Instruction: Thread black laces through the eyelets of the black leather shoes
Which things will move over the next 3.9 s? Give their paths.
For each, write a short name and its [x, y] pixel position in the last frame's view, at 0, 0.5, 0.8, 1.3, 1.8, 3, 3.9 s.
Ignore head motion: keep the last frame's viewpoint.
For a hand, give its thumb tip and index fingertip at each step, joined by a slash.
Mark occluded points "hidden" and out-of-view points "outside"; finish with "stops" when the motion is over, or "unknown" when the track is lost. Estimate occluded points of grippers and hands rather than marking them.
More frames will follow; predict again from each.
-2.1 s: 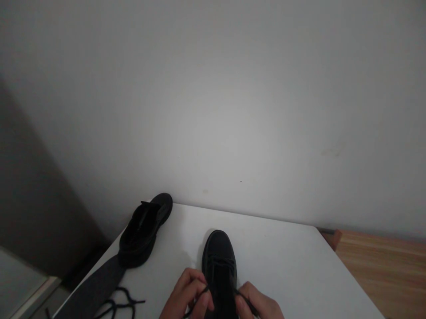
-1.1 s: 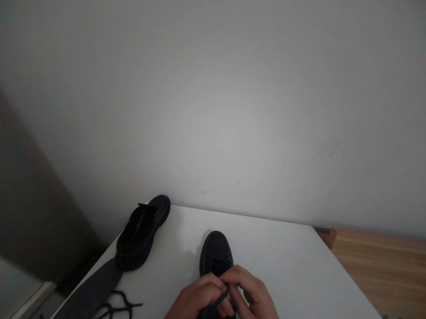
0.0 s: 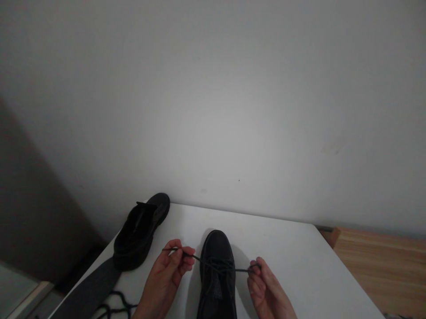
left hand: [184, 250]/[181, 245] [191, 263]/[198, 259] [196, 267]/[198, 275] [200, 271]/[202, 277] [201, 275]/[204, 282] [202, 278]/[206, 283] [204, 294]/[213, 288]
right hand: [263, 269]/[257, 261] [256, 274]/[251, 276] [252, 274]/[247, 274] [246, 280]/[244, 283] [247, 277]/[245, 281] [237, 284]/[235, 290] [234, 293]/[228, 279]

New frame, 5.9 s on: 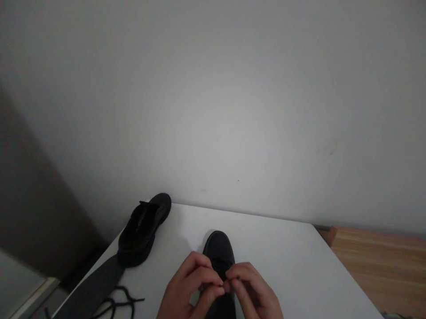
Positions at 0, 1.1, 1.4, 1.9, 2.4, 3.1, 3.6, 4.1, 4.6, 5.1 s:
black leather shoe: [220, 273] [225, 280] [224, 282] [222, 273] [226, 273] [233, 270] [238, 275] stops
black shoelace: [222, 272] [227, 267] [227, 262] [223, 258] [227, 258] [229, 256] [234, 278] [232, 267] [231, 274] [241, 281]
left hand: [217, 282]/[221, 291] [218, 269]/[223, 278] [225, 262]/[227, 273] [222, 252]/[221, 268] [229, 262]/[228, 274] [235, 260]/[231, 269] [229, 281]/[235, 280] [231, 289]/[240, 285] [215, 279]/[217, 285] [233, 276]/[232, 268]
right hand: [235, 280]/[226, 279] [240, 263]/[240, 259] [224, 262]/[223, 261] [223, 245]/[222, 247] [229, 248]/[224, 248] [234, 252]/[233, 255] [247, 294]/[239, 289] [241, 276]/[231, 275] [250, 281]/[246, 283] [254, 287]/[249, 287]

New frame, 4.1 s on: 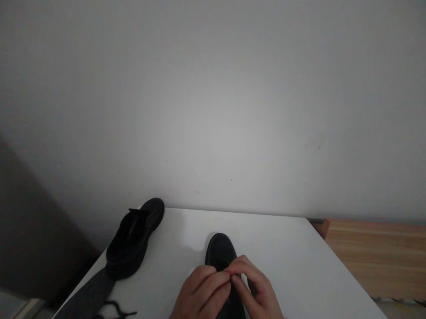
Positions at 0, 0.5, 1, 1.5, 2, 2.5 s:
black shoelace: [225, 268] [226, 276] [235, 282] [231, 276] [231, 281] [230, 288]
left hand: [223, 291]/[233, 286] [209, 282]/[210, 288] [228, 278]/[226, 269] [229, 282]/[229, 289] [224, 283]/[229, 287] [217, 296]/[220, 290]
right hand: [234, 277]/[224, 276] [245, 280]/[241, 283] [248, 287]/[244, 287] [235, 279]/[232, 275] [244, 282]/[241, 287] [237, 290]/[235, 293]

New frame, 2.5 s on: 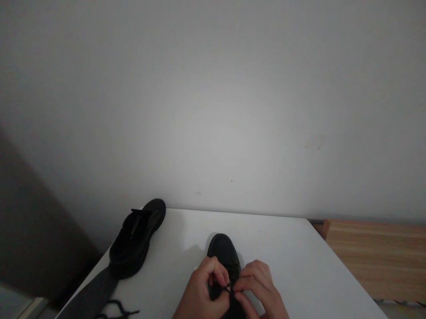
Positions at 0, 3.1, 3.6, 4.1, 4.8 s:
black leather shoe: [230, 276] [289, 265] [317, 254] stops
black shoelace: [230, 287] [313, 234] stops
right hand: [237, 290]/[235, 292] [309, 263]/[298, 250] [330, 241]/[327, 242] [321, 234]/[318, 222] [224, 288]/[211, 290]

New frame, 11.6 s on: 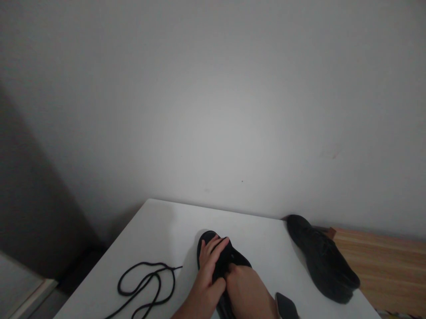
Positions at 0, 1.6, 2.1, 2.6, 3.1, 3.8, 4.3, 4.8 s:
black leather shoe: [225, 266] [226, 274] [231, 276] [229, 276] [230, 277] [229, 275] [226, 268] [237, 282]
left hand: [217, 285]/[228, 242] [217, 285]/[228, 244] [217, 283]/[229, 243] [216, 285]/[229, 243] [217, 286]/[231, 244] [218, 285]/[230, 244] [225, 284]/[223, 236] [219, 296]/[235, 277]
right hand: [234, 280]/[225, 283] [250, 291]/[227, 286] [257, 308]/outside [262, 308]/[249, 312] [266, 308]/[253, 318] outside [232, 295]/[221, 305] [249, 275]/[233, 262]

